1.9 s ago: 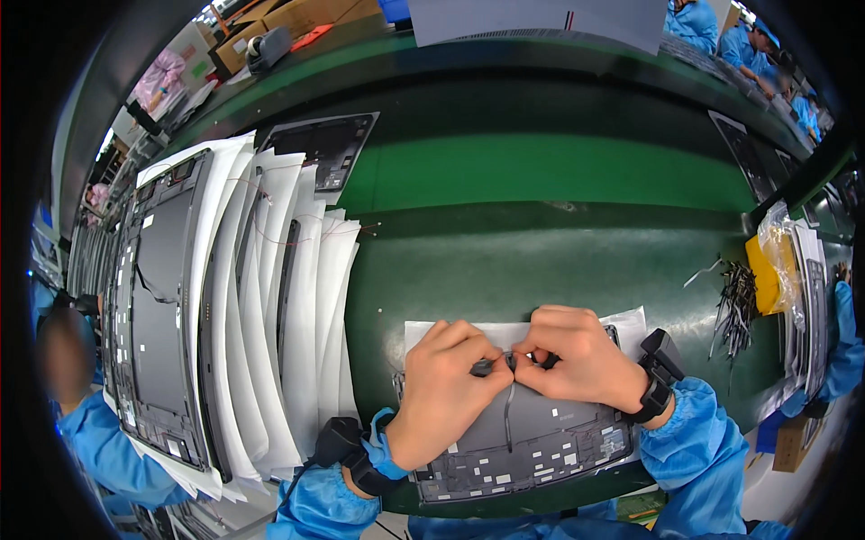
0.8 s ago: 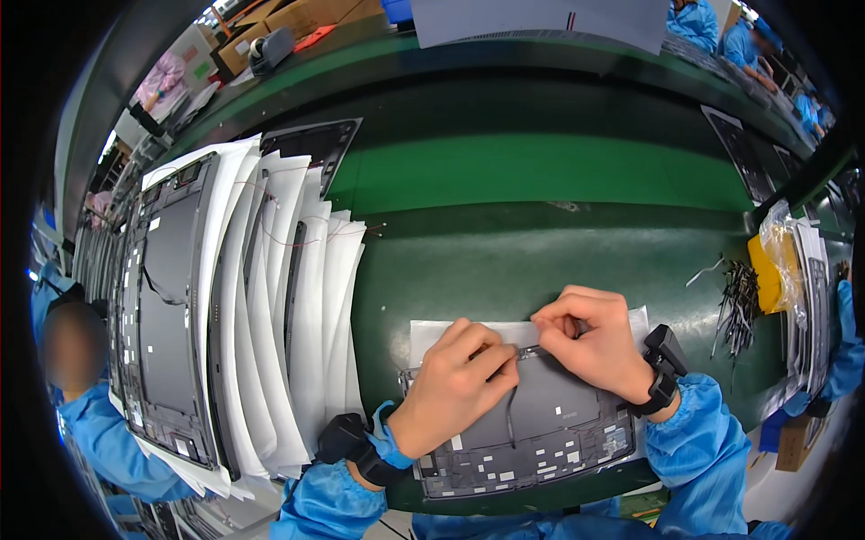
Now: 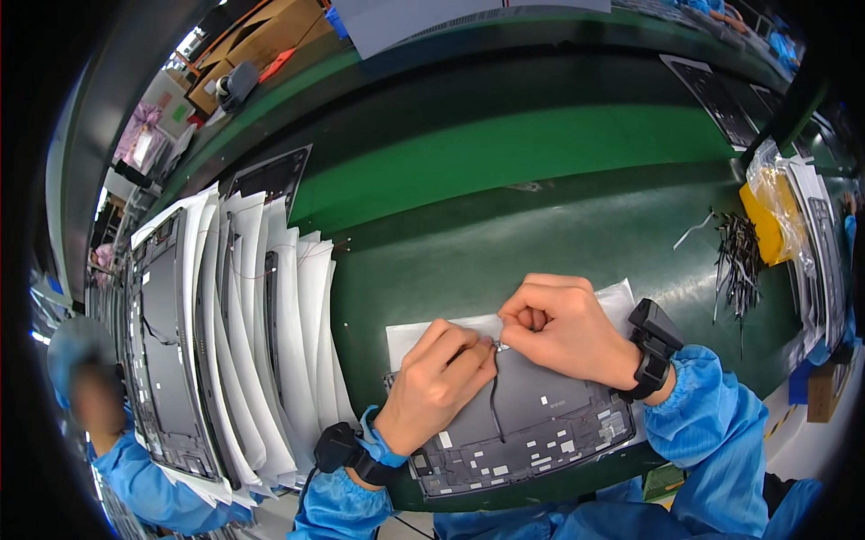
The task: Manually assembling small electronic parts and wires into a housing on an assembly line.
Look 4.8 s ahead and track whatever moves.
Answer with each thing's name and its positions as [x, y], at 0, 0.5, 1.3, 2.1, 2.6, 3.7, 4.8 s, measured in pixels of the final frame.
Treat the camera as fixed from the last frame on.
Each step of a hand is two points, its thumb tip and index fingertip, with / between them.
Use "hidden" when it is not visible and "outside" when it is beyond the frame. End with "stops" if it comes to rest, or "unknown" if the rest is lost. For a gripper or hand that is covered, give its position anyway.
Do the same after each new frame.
dark tablet housing on white sheet: [514, 409] [514, 409] [514, 409] [514, 409] [514, 409] [513, 404] [448, 130]
thin black flex cable: [493, 394] [490, 395] [499, 392] [513, 391] [509, 394] [511, 386] [444, 123]
left hand: [485, 358]/[487, 347] [484, 357]/[484, 350] [485, 353]/[481, 347] [489, 355]/[485, 342] [489, 356]/[483, 345] [421, 469]/[395, 425] [375, 122]/[361, 125]
right hand: [507, 326]/[514, 322] [506, 328]/[509, 324] [509, 332]/[507, 327] [510, 347]/[517, 343] [511, 349]/[518, 345] [581, 312]/[577, 304] [595, 286]/[593, 280]

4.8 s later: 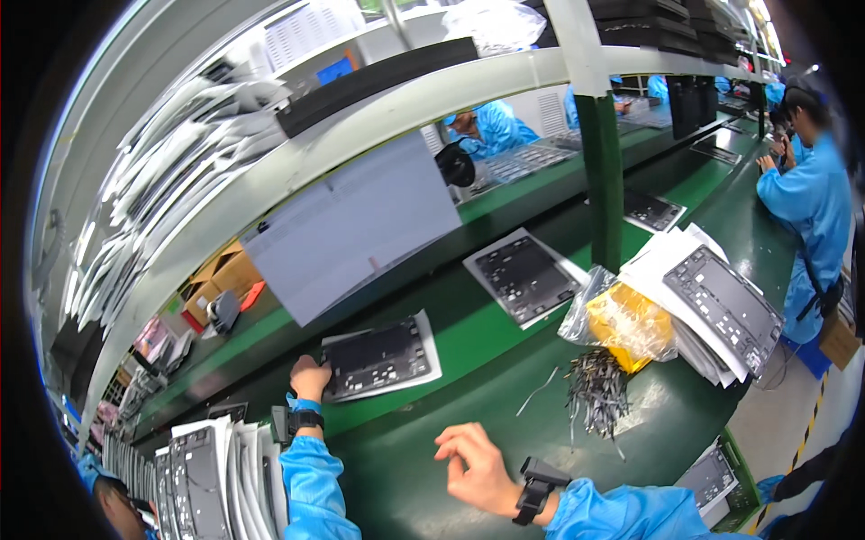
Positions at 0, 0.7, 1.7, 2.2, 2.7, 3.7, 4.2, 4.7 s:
dark tablet housing on white sheet: [377, 358] hidden [354, 370] stops
dark tablet housing on white sheet: [524, 278] [502, 281] [442, 339] [390, 492] [412, 504] [431, 536] stops
thin black flex cable: [374, 351] hidden hidden hidden [339, 367] stops
thin black flex cable: hidden hidden hidden hidden [544, 379] [433, 501] [426, 511] [423, 517]
left hand: [320, 364]/[312, 366] [461, 272]/[453, 268] [365, 345]/[367, 340] [370, 525]/[371, 505] outside [413, 492]/[410, 484] [412, 498]/[408, 492] [405, 495]/[400, 490]
right hand: [454, 457]/[439, 455] [450, 436]/[447, 432] [443, 452]/[444, 455] [557, 356]/[547, 338] [560, 351]/[551, 344] [422, 482]/[418, 477] [426, 489]/[417, 487] [433, 489]/[431, 487]

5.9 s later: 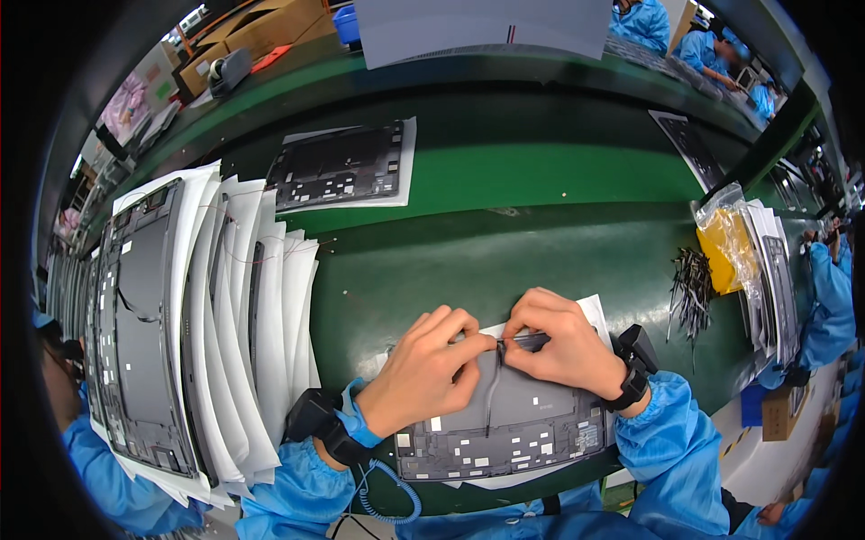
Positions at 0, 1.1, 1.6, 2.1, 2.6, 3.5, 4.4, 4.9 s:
dark tablet housing on white sheet: [501, 414] [501, 414] [501, 414] [501, 414] [501, 414] [501, 414] [483, 390] [441, 155]
thin black flex cable: [492, 387] [504, 387] [500, 388] [495, 389] [493, 391] [495, 393] [494, 376] [453, 137]
left hand: [466, 356]/[488, 347] [475, 349]/[486, 339] [485, 351]/[479, 346] [486, 351]/[476, 345] [486, 354]/[479, 348] [488, 352]/[478, 349] [396, 381]/[396, 357] [381, 137]/[383, 138]
right hand: [510, 347]/[514, 338] [509, 343]/[515, 337] [507, 347]/[517, 340] [508, 347]/[514, 342] [509, 347]/[514, 345] [510, 348]/[512, 343] [594, 327]/[597, 336] [598, 257]/[592, 260]

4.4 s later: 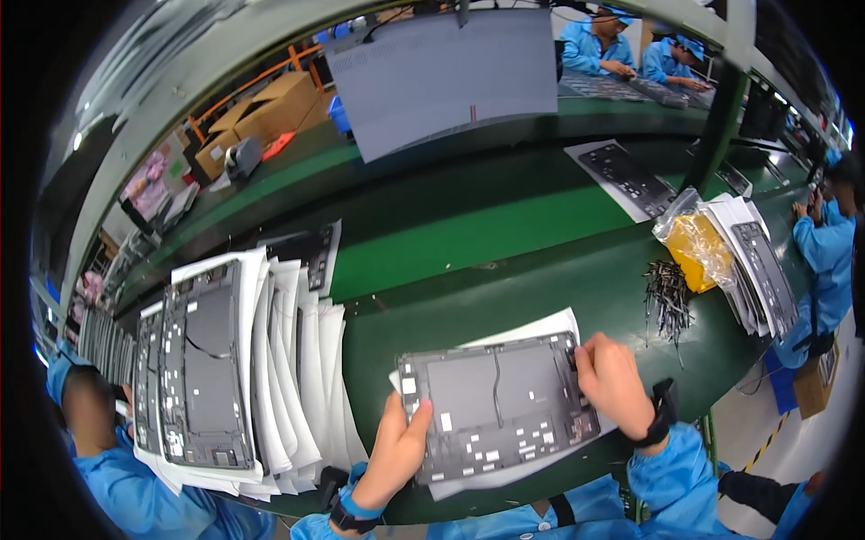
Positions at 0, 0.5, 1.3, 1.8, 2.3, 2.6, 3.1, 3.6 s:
dark tablet housing on white sheet: [496, 408] [450, 222] [424, 220] stops
dark tablet housing on white sheet: [626, 178] [626, 178] [626, 178] [626, 178] [626, 178] [625, 183] [535, 269] [508, 407]
thin black flex cable: [496, 387] [455, 208] [459, 199] [459, 199] hidden hidden hidden hidden
left hand: [422, 401]/[422, 385] [397, 213]/[400, 214] [562, 324]/[547, 293] [551, 320]/[566, 310] [596, 192]/[575, 210] [583, 198]/[578, 206] [483, 306]/[473, 268] [551, 463]/[545, 438]
right hand: [584, 345]/[589, 352] [581, 287]/[577, 291] [569, 326]/[569, 313] [559, 327]/[559, 322] [557, 302]/[558, 312] [556, 306]/[557, 315] [651, 277]/[644, 261] [654, 272]/[649, 264]

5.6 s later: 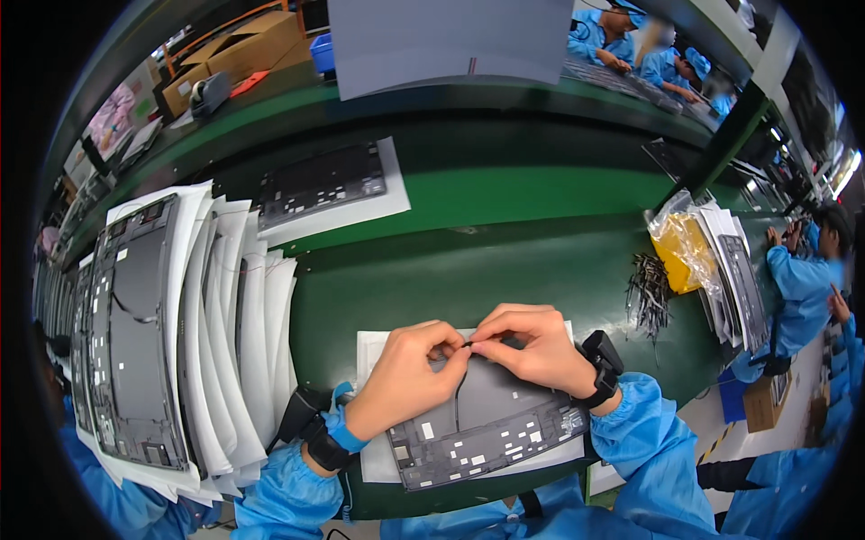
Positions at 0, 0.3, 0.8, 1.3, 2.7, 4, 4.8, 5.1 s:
dark tablet housing on white sheet: [481, 413] [481, 413] [481, 413] [481, 413] [481, 413] [481, 413] [474, 392] [433, 259]
thin black flex cable: [458, 385] [458, 383] [466, 383] [456, 391] [475, 391] [474, 393] [462, 370] [416, 240]
left hand: [461, 357]/[459, 348] [459, 351]/[456, 344] [461, 347]/[461, 346] [439, 341]/[445, 335] [449, 360]/[460, 350] [461, 360]/[452, 359] [424, 336]/[409, 329] [394, 202]/[385, 201]
right hand: [477, 346]/[473, 338] [473, 351]/[471, 343] [484, 348]/[482, 341] [482, 351]/[487, 346] [481, 350]/[482, 343] [483, 355]/[489, 350] [557, 282]/[551, 262] [560, 287]/[551, 271]

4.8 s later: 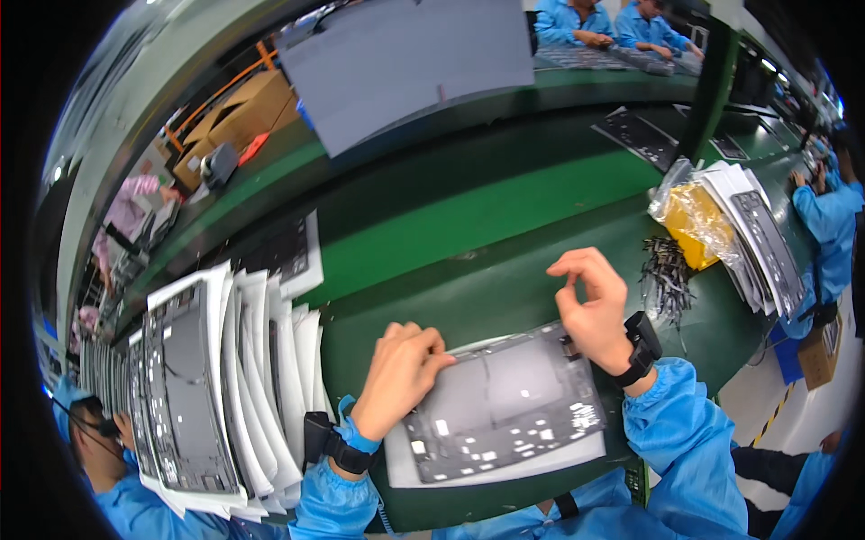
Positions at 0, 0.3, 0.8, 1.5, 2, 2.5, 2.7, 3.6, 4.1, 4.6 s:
dark tablet housing on white sheet: [500, 404] [451, 285] [427, 205] [413, 201] stops
thin black flex cable: [488, 385] [434, 269] [420, 197] hidden hidden hidden hidden hidden hidden hidden
thin black flex cable: hidden hidden [631, 265] [646, 289] [630, 249] [611, 259] [604, 252] [591, 272] [600, 292] hidden
left hand: [448, 359]/[433, 354] [406, 238]/[398, 239] [389, 178]/[385, 177] [628, 281]/[633, 273] [611, 239]/[616, 237] [590, 259]/[597, 245] [584, 259]/[588, 244] [577, 264]/[578, 261] [675, 465]/[707, 418] [534, 120]/[535, 116]
right hand: [564, 288]/[552, 271] [566, 292]/[551, 280] [559, 298]/[548, 292] [545, 304]/[553, 300] [587, 264]/[585, 262] [619, 238]/[617, 231] [606, 240]/[606, 231] [584, 260]/[581, 255] [585, 257]/[585, 262] [578, 273]/[587, 276]

